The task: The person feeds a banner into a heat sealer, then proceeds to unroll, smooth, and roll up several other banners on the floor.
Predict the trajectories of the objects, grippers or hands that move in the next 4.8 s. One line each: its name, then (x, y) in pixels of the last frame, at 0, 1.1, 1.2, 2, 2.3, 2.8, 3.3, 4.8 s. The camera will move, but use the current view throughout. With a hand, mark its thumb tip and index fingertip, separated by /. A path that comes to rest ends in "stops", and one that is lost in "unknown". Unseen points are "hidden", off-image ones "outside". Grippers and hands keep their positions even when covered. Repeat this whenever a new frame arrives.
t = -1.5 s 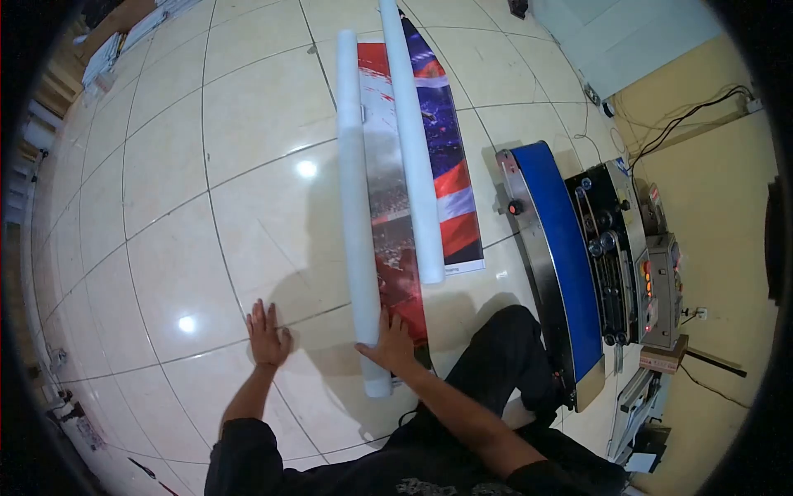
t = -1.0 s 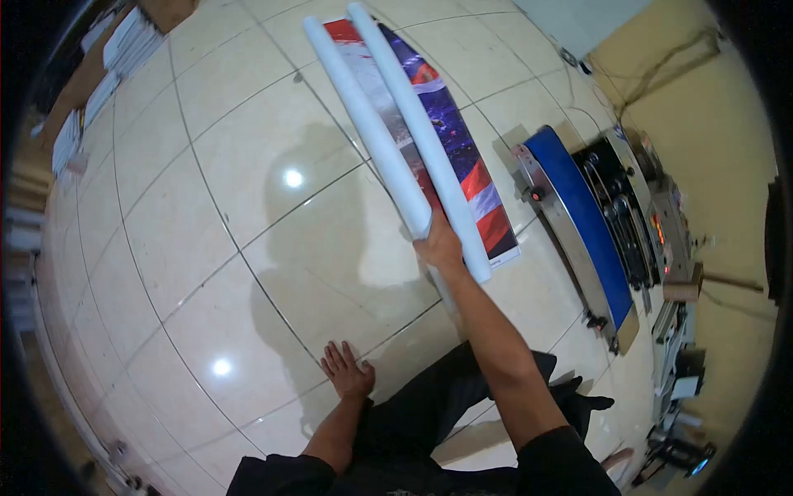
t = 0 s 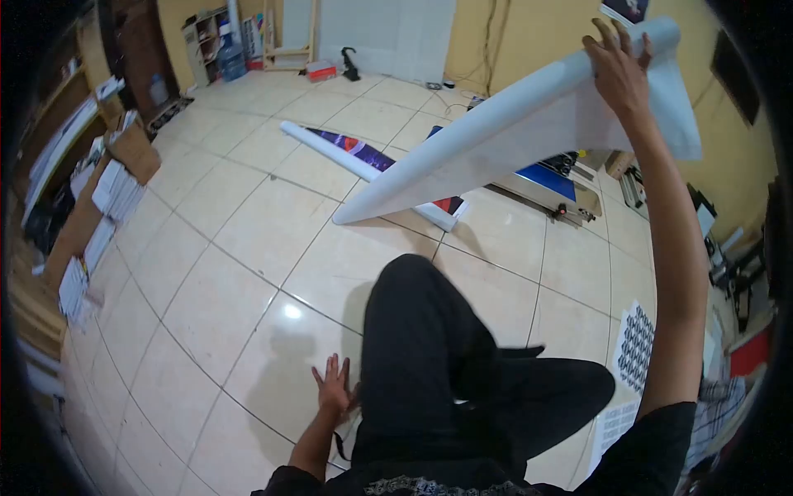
red and white printed banner roll: (508, 134) (538, 62) (536, 80) (444, 278) (445, 279) (457, 275) (455, 285) (435, 271)
left hand: (359, 384)/(345, 360) outside outside (342, 221)/(352, 224) (408, 297)/(412, 284) (423, 323)/(427, 317) (347, 291)/(364, 288) (406, 321)/(411, 318)
right hand: (608, 65)/(589, 39) (463, 222)/(502, 187) (501, 224)/(543, 201) (550, 334)/(543, 319) (478, 299)/(485, 270) (437, 336)/(442, 306) (513, 361)/(512, 354) (475, 345)/(476, 338)

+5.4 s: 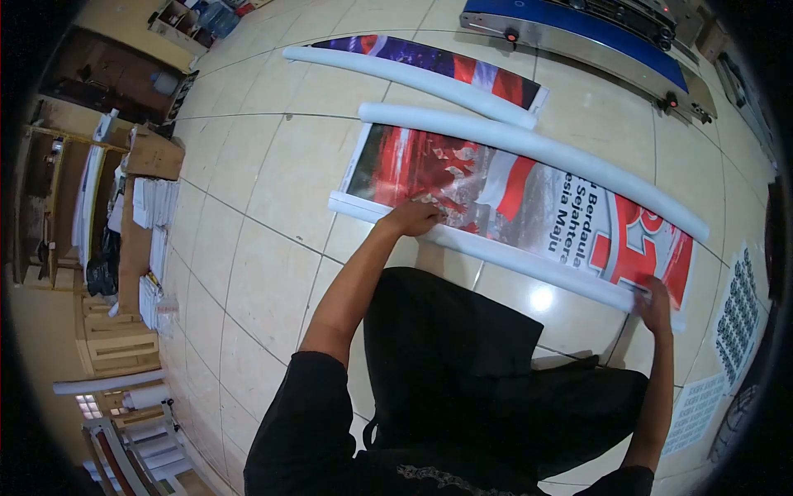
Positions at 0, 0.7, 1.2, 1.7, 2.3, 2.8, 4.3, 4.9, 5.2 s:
red and white printed banner roll: (520, 205) (546, 189) (533, 223) (539, 221) (527, 253) (525, 259) (532, 232) (543, 224) (552, 190)
left hand: (441, 222)/(440, 218) (479, 217)/(482, 196) (415, 244)/(432, 229) (460, 241)/(479, 206) (432, 260)/(443, 236) (491, 269)/(501, 247) (483, 263)/(493, 240) (500, 285)/(520, 242) (507, 239)/(508, 207)
right hand: (633, 301)/(640, 282) (596, 248)/(601, 222) (606, 320)/(607, 295) (597, 283)/(598, 243) (610, 330)/(609, 301) (572, 296)/(571, 268) (571, 299)/(574, 266) (575, 246)/(574, 216) (556, 264)/(562, 231)

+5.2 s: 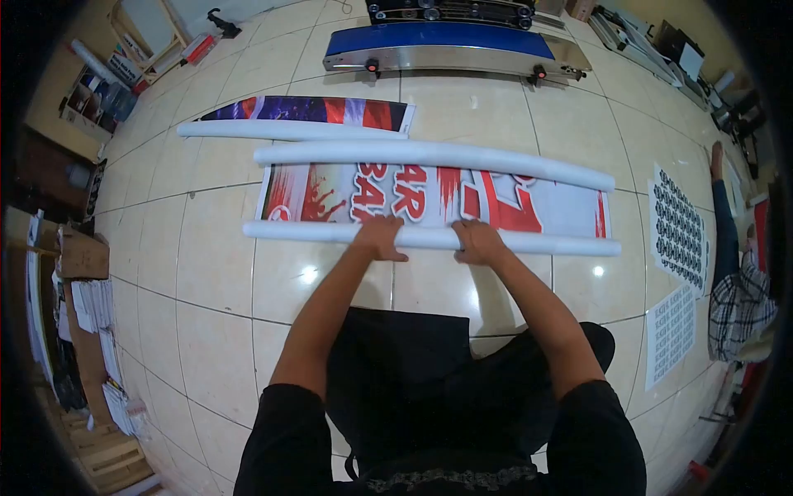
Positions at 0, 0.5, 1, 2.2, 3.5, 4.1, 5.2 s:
red and white printed banner roll: (434, 196) (429, 236) (429, 267) (427, 244) (437, 240) (441, 223) (436, 237)
left hand: (405, 254)/(398, 225) (390, 267)/(391, 245) (397, 323)/(408, 281) (372, 296)/(370, 268) (412, 280)/(410, 232) (404, 272)/(397, 247) (401, 285)/(398, 249)
right hand: (460, 260)/(455, 229) (467, 264)/(461, 244) (459, 264)/(445, 242) (460, 293)/(456, 269) (454, 258)/(442, 227) (464, 268)/(468, 245) (471, 224)/(478, 217)

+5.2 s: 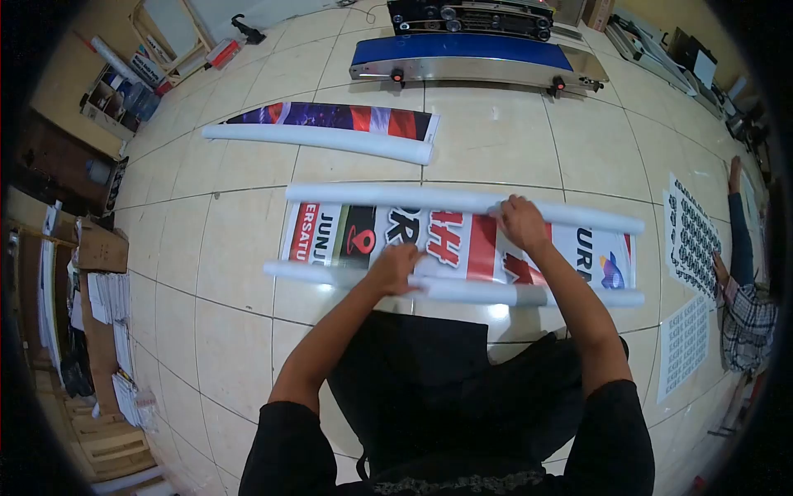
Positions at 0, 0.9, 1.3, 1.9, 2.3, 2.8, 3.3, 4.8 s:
red and white printed banner roll: (458, 243) (461, 252) (463, 263) (461, 257) (465, 226) (462, 247) (456, 281) (464, 269)
left hand: (423, 289)/(421, 254) (402, 312)/(403, 286) (406, 305)/(404, 281) (420, 302)/(423, 260) (417, 291)/(412, 263) (412, 308)/(412, 281) (410, 310)/(412, 280) (420, 308)/(423, 276)
right hand: (492, 232)/(499, 224) (485, 312)/(486, 283) (487, 312)/(490, 283) (486, 268)/(487, 239) (483, 292)/(490, 265) (486, 310)/(490, 282) (488, 316)/(489, 286) (497, 301)/(494, 275)

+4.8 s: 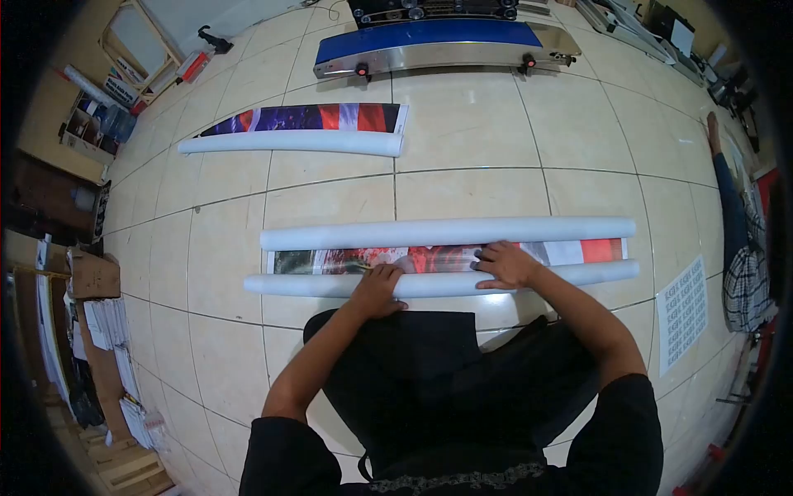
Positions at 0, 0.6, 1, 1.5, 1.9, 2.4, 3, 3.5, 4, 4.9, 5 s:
red and white printed banner roll: (444, 258) (430, 226) (409, 245) (414, 233) (416, 240) (401, 241) (455, 245) (433, 247) (435, 244) (427, 218) (425, 214)
left hand: (403, 302)/(402, 269) (399, 262)/(389, 244) (226, 294)/(234, 292) (227, 283)/(238, 280) (230, 298)/(240, 288) (235, 291)/(254, 286) (256, 295)/(256, 290) (257, 304)/(258, 299) (255, 302)/(258, 298) (252, 264)/(251, 263) (250, 255)/(248, 253)
right hand: (480, 288)/(476, 262) (469, 273)/(464, 244) (480, 294)/(465, 264) (470, 274)/(454, 247) (476, 286)/(458, 257) (476, 286)/(457, 258) (526, 283)/(520, 253) (628, 243)/(624, 240) (625, 233)/(623, 235) (619, 226)/(618, 233) (623, 217)/(619, 221)

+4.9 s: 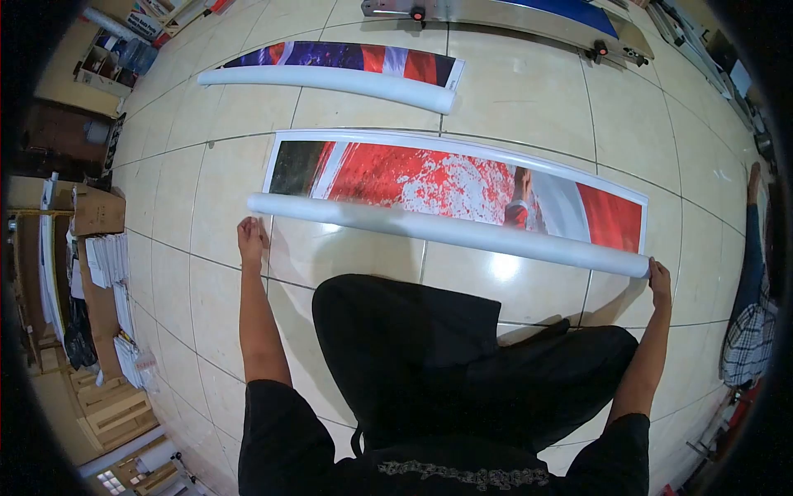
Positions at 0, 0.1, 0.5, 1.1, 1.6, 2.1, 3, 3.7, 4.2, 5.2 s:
red and white printed banner roll: (452, 203) (452, 198) (463, 193) (438, 187) (446, 186) (612, 144) (687, 114) stops
purple and red printed banner roll: (335, 69) (335, 69) (335, 69) (335, 69) (335, 69) (335, 69) (335, 69) (296, 106) (338, 141) (443, 236)
left hand: (252, 220)/(252, 218) (251, 210)/(249, 207) (255, 196)/(256, 201) (265, 192)/(260, 205) (310, 211)/(308, 200) (538, 196)/(539, 181) (474, 111)/(476, 89) (352, 148)/(360, 130) unknown
right hand: (650, 260)/(646, 266) (656, 251)/(651, 253) (633, 245)/(644, 221) (559, 224)/(551, 192) (471, 209)/(497, 184) (549, 188)/(562, 197) (599, 79)/(608, 84) (454, 257)/(476, 222) unknown

